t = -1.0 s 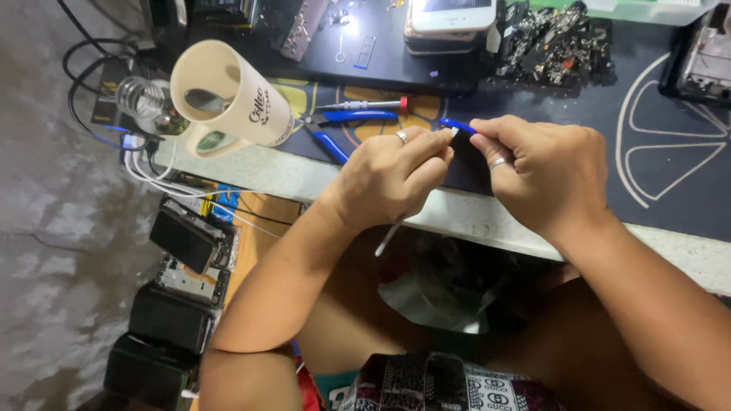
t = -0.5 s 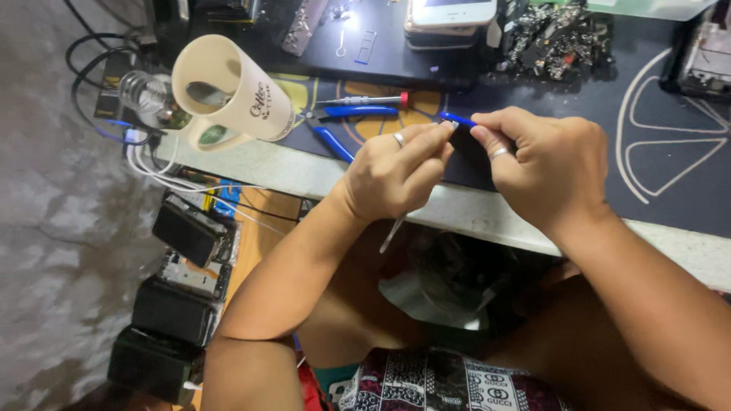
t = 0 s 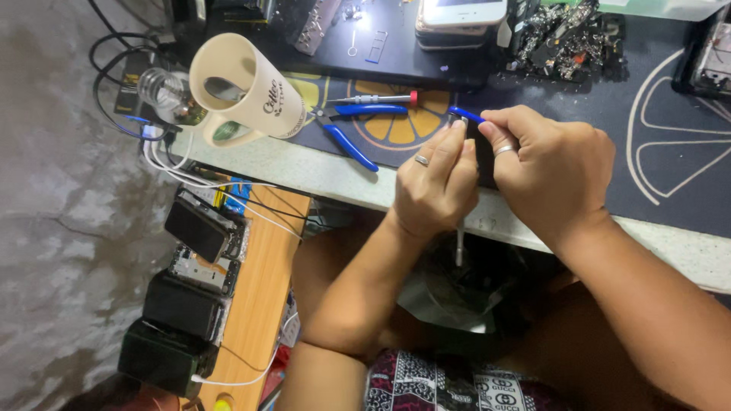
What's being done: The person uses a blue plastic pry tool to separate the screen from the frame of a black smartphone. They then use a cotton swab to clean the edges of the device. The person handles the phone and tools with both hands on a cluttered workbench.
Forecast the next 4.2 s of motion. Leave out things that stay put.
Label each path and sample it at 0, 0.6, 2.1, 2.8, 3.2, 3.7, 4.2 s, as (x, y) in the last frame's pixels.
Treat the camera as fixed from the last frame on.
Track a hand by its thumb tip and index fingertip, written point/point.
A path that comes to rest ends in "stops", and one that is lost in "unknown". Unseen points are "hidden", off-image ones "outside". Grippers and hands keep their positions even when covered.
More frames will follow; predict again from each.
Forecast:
black smartphone with blue frame: (480, 139) (473, 138) (595, 77) (575, 97) (577, 95) (575, 97) (571, 99)
thin metal pry tool: (461, 200) (401, 211) (447, 186) (448, 195) (447, 191) (444, 190) (457, 201)
left hand: (466, 152)/(466, 143) (448, 145)/(432, 157) (483, 130)/(474, 134) (483, 142)/(479, 139) (483, 147)/(484, 141) (485, 143)/(477, 143) (491, 142)/(488, 145)
right hand: (483, 123)/(486, 123) (482, 128)/(487, 125) (639, 54)/(698, 21) (645, 46)/(672, 57) (642, 45)/(674, 55) (641, 46)/(670, 59) (622, 58)/(664, 69)

